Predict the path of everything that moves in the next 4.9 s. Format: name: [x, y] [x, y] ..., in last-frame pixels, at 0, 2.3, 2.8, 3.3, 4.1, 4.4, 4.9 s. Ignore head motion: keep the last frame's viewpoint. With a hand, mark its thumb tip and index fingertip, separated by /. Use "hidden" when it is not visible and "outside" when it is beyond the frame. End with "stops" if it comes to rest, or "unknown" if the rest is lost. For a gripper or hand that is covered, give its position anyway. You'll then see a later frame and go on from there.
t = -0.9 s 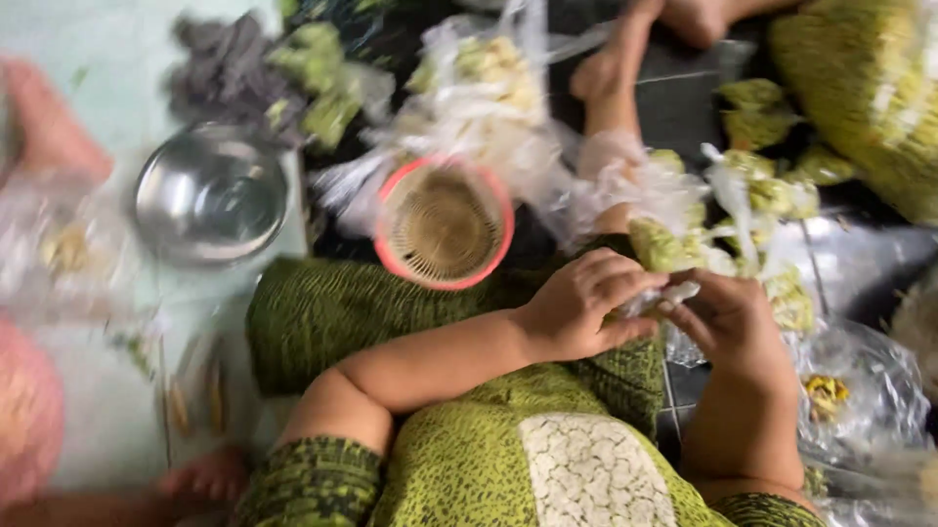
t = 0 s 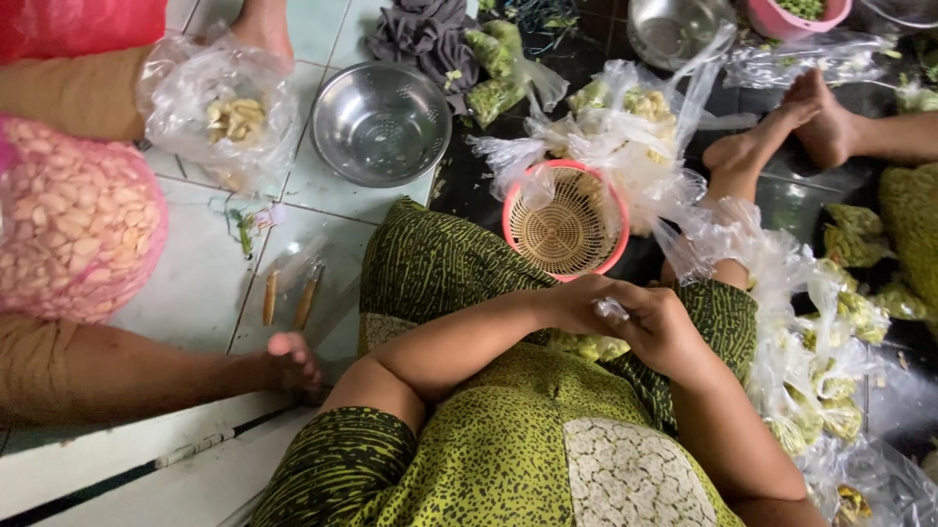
pink-rimmed plastic basket: [566, 220] outside [370, 5] stops
steel bowl: [381, 124] [381, 124] [417, 127] [573, 44] [590, 229] [603, 229] [603, 229]
clear plastic bags of green chilies: [598, 337] hidden hidden [749, 340] [720, 272] [623, 128] [580, 188]
left hand: [624, 324]/[636, 303] [362, 27]/[363, 39] [360, 85]/[360, 84] [446, 27]/[444, 23] [558, 197]/[541, 192] [560, 171]/[598, 185] [603, 215]/[585, 170]

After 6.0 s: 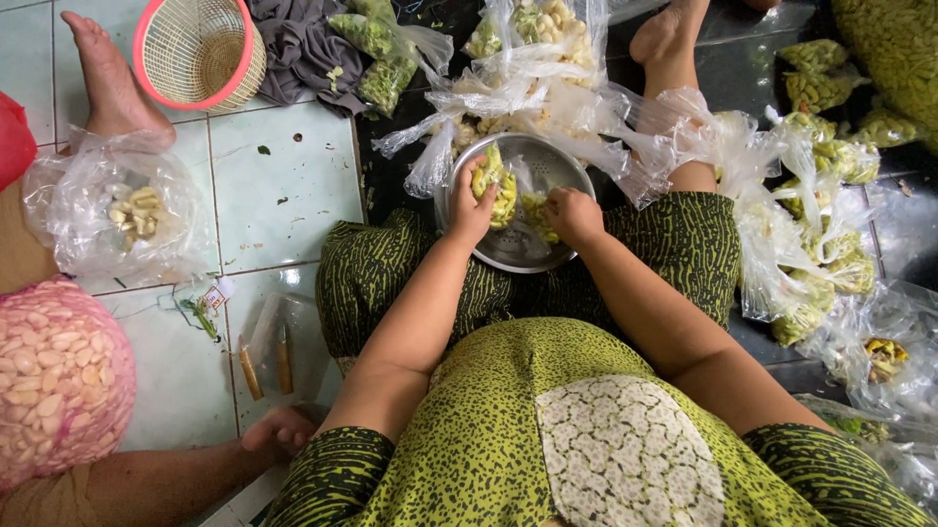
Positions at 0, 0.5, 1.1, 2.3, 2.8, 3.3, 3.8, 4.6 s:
clear plastic bags of green chilies: [516, 202] [516, 204] [511, 209] [528, 204] [527, 187] [527, 191] [533, 190] [519, 204]
left hand: [493, 184]/[482, 158] [486, 179]/[477, 154] [482, 179]/[492, 178] [536, 276]/[523, 268] [527, 261]/[522, 264] [526, 267]/[517, 262] [521, 263]/[511, 260] [507, 205]/[510, 210]
right hand: [550, 203]/[551, 206] [556, 174]/[554, 175] [556, 171]/[546, 169] [553, 161]/[562, 173] [562, 151]/[569, 162] [563, 149]/[566, 153] [561, 134]/[562, 138] [543, 159]/[537, 149]

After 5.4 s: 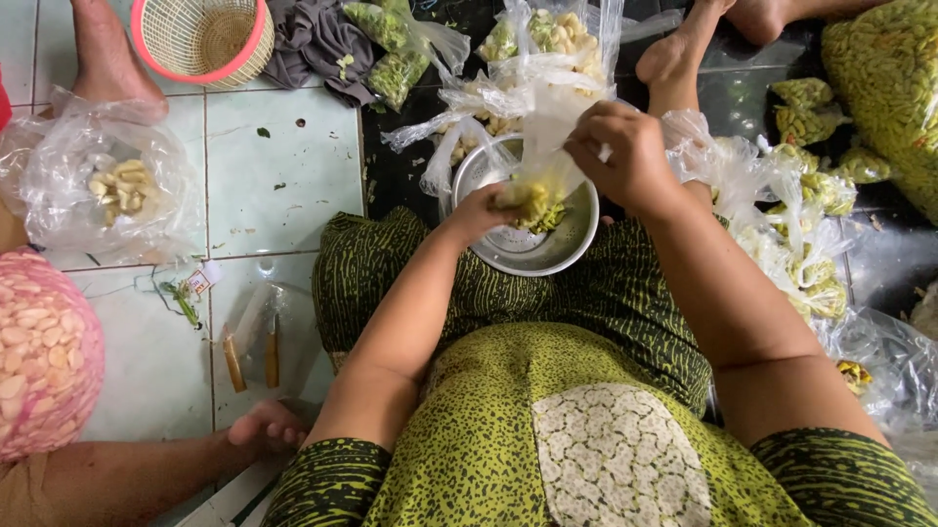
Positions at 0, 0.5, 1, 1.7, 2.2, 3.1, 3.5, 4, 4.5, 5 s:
clear plastic bags of green chilies: [539, 179] [550, 142] [658, 115] [779, 85] stops
clear plastic bags of green chilies: hidden hidden hidden [735, 269] [731, 269] [659, 194] [587, 170] [544, 181] [517, 196] [482, 185]
left hand: [532, 218]/[518, 192] [515, 229]/[497, 190] [506, 218]/[493, 197] [503, 223]/[489, 205] [500, 231]/[486, 211] [557, 263]/[573, 262] [508, 235]/[550, 224] [489, 234]/[555, 229] [441, 183]/[501, 188] [497, 187]/[453, 145]
right hand: [565, 143]/[571, 151] [583, 123]/[592, 130] unknown

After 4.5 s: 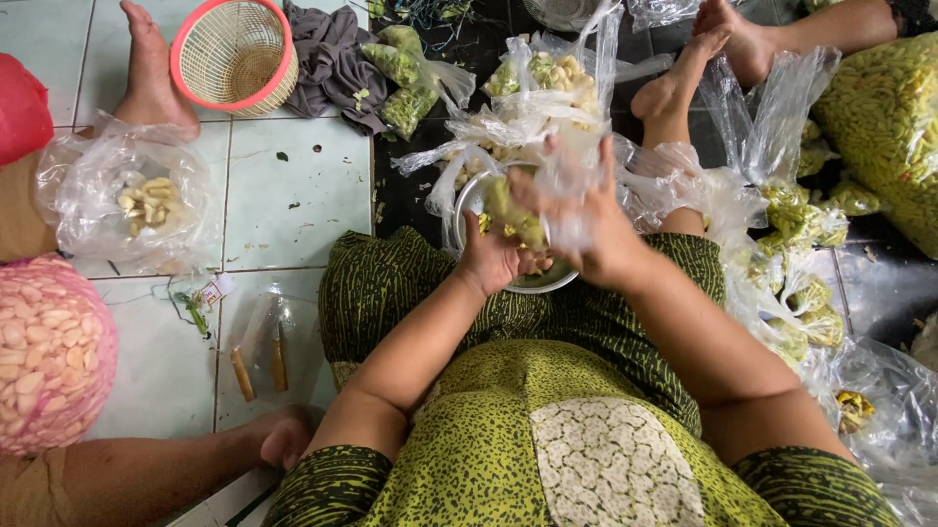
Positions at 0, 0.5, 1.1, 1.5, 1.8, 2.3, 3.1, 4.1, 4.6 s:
clear plastic bags of green chilies: [525, 209] [493, 204] [505, 217] [514, 225] [515, 226] [524, 213] [527, 195] [566, 160] [844, 87]
left hand: [456, 201]/[510, 207] [507, 207]/[467, 168] [472, 199]/[449, 183] [476, 208]/[477, 205] [476, 207]/[489, 187] [500, 212]/[517, 186] [538, 247]/[500, 186] [518, 251]/[498, 197] [501, 240]/[485, 202]
right hand: [549, 233]/[521, 178] [578, 233]/[588, 187] [524, 215]/[528, 196] [545, 234]/[551, 227] [545, 226]/[549, 230] [542, 200]/[532, 203] [547, 173]/[554, 180] [598, 138]/[611, 141] [908, 144]/[899, 155]

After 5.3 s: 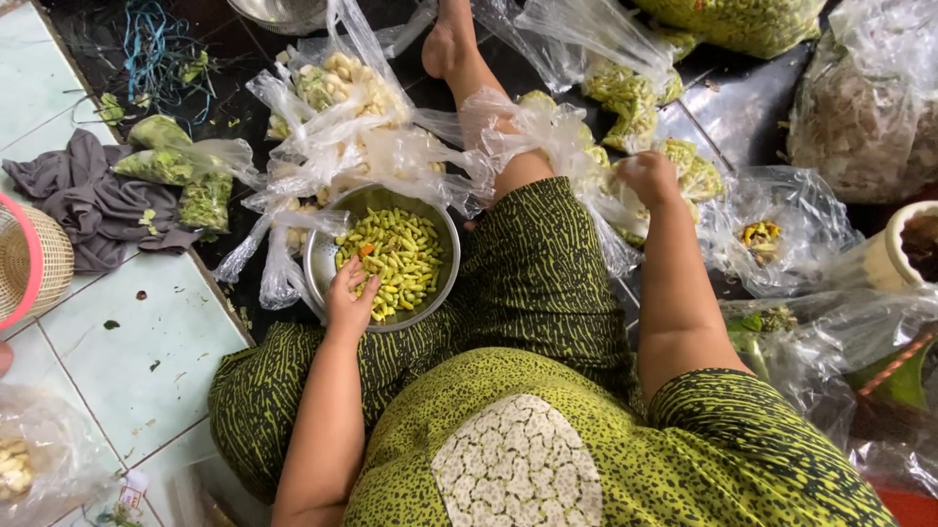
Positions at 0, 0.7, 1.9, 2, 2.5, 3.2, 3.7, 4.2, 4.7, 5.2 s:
clear plastic bags of green chilies: [623, 217] hidden [350, 300] [331, 311] [298, 278] [364, 243] [384, 233] [375, 250] [346, 255] [322, 283]
left hand: [379, 278]/[356, 258] [379, 278]/[360, 260] [390, 319]/[434, 257] [339, 297]/[390, 246] [317, 266]/[273, 263] [362, 220]/[330, 232] [361, 237]/[358, 232] [391, 205]/[372, 181] [323, 246]/[302, 236] [330, 274]/[313, 236]
right hand: [616, 171]/[631, 165] [574, 218]/[574, 155] [439, 212]/[457, 215] [448, 233]/[453, 230] [374, 291]/[337, 243] [394, 246]/[380, 209] [424, 224]/[414, 211] [391, 268]/[391, 254] [406, 201]/[382, 197] [349, 250]/[341, 244]

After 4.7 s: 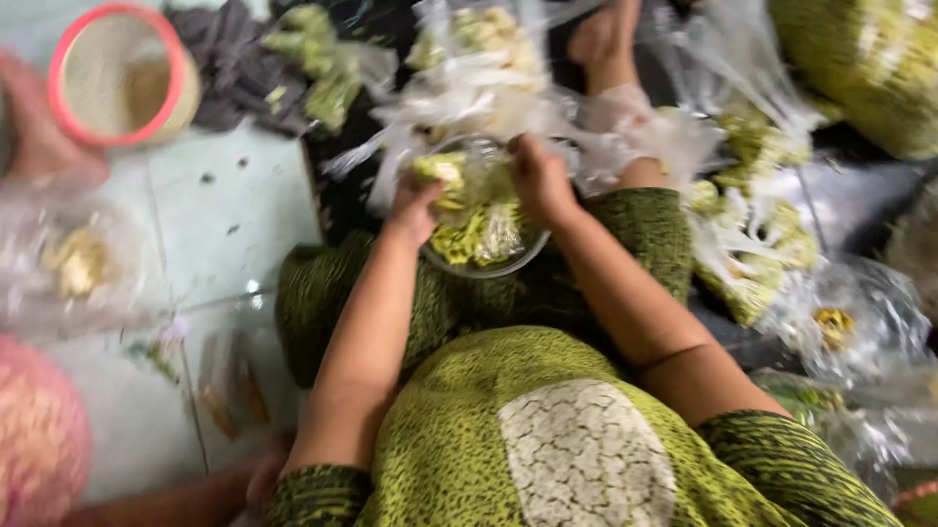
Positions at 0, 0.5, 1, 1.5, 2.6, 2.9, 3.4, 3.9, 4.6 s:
clear plastic bags of green chilies: [476, 190] [472, 201] [475, 187] [478, 192] [785, 47] [844, 20] [787, 52] hidden hidden
clear plastic bags of green chilies: hidden hidden hidden hidden hidden [682, 160] [682, 170] [654, 144] [439, 177]
left hand: [459, 174]/[437, 159] [470, 198]/[466, 158] [479, 210]/[466, 158] [478, 189]/[478, 147] [463, 200]/[457, 183] [459, 211]/[455, 196] [455, 206]/[451, 190] [527, 235]/[544, 224] [432, 173]/[410, 155]
right hand: [532, 165]/[512, 153] [485, 185]/[480, 177] [489, 169]/[494, 168] [495, 165]/[498, 167] unknown

